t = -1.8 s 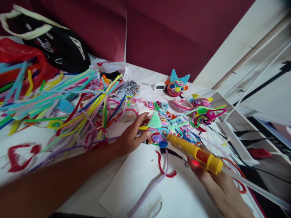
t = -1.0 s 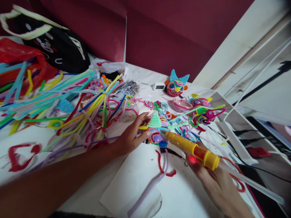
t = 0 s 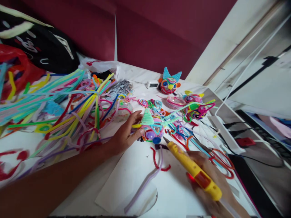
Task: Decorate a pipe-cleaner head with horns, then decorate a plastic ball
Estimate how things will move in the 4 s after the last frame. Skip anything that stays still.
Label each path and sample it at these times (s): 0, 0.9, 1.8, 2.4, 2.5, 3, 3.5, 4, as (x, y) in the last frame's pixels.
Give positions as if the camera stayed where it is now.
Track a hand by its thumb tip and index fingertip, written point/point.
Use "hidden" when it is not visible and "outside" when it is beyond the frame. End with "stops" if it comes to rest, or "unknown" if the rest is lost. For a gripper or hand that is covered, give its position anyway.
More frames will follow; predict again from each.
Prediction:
yellow hot glue gun: (193, 170) (177, 178) stops
long red pipe cleaner: (178, 140) (178, 140) (174, 131) (158, 132) (158, 132) (157, 131) (157, 131) (156, 134)
left hand: (144, 130)/(142, 112) (144, 131)/(144, 111) (144, 131)/(144, 113) (144, 131)/(144, 113) (144, 131)/(144, 113) (145, 131)/(146, 114) (145, 130)/(146, 121) (150, 129)/(144, 125)
right hand: (191, 171)/(186, 159) (198, 155)/(192, 150) (180, 139)/(178, 138) (165, 139)/(156, 132) (164, 138)/(156, 132) (163, 139)/(154, 131) (162, 139)/(153, 132) (161, 142)/(152, 134)

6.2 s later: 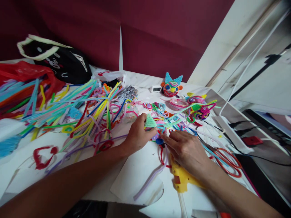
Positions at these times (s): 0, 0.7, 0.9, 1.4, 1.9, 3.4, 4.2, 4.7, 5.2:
left hand: (154, 128)/(149, 125) (154, 129)/(149, 125) (154, 129)/(149, 125) (153, 128)/(148, 124) (154, 129)/(150, 123) (155, 130)/(154, 120) (157, 134)/(152, 121) stops
right hand: (166, 141)/(162, 138) (164, 139)/(164, 140) (165, 140)/(164, 141) (165, 142)/(164, 140) (164, 141)/(163, 139) (165, 143)/(163, 141) (172, 141)/(165, 137) (173, 140)/(173, 141) (167, 128)/(170, 132)

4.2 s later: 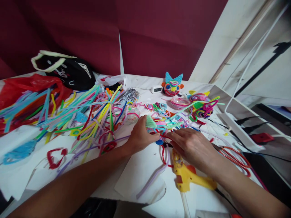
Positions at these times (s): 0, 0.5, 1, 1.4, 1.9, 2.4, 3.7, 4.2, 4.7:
long red pipe cleaner: (163, 135) (164, 135) (163, 132) (161, 127) (159, 123) (158, 122) (159, 123) (158, 124) (183, 123)
right hand: (172, 140)/(166, 137) (173, 140)/(173, 141) (166, 128)/(169, 132) (164, 124)/(166, 126) (160, 123)/(163, 125) (162, 126)/(164, 126) (160, 126)/(163, 128) (161, 128)/(165, 128) (193, 139)/(186, 138)

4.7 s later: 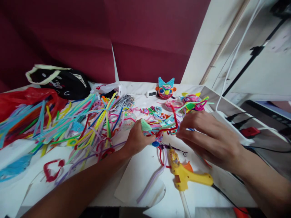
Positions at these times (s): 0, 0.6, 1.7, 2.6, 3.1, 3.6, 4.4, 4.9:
red-handled scissors: hidden (226, 152) (229, 143) (183, 149) (180, 144) stops
right hand: (184, 138)/(178, 137) (199, 177)/(188, 161) (232, 148)/(231, 141) (178, 148)/(176, 143) (174, 146)/(173, 142) (174, 145)/(172, 141) (172, 146)/(175, 145) (171, 143)/(174, 145)

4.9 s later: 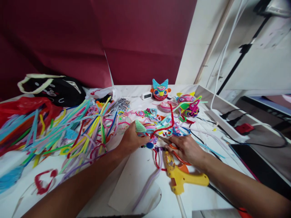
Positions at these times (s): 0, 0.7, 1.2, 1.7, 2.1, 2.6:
yellow hot glue gun: (178, 175) (178, 175) (178, 175) (178, 175) (176, 173) (187, 159)
long red pipe cleaner: (172, 125) (178, 123) (181, 139) stops
red-handled scissors: (174, 147) (177, 147) (207, 142) (205, 146) stops
right hand: (166, 146)/(170, 147) (170, 143)/(173, 146) (201, 143)/(203, 138) (198, 174)/(187, 167) (191, 179)/(180, 169) (189, 166)/(181, 156)

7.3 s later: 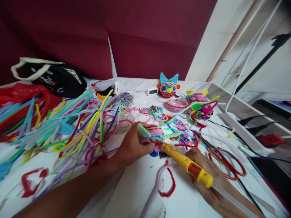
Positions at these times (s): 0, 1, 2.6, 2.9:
yellow hot glue gun: (187, 165) (187, 165) hidden (202, 184)

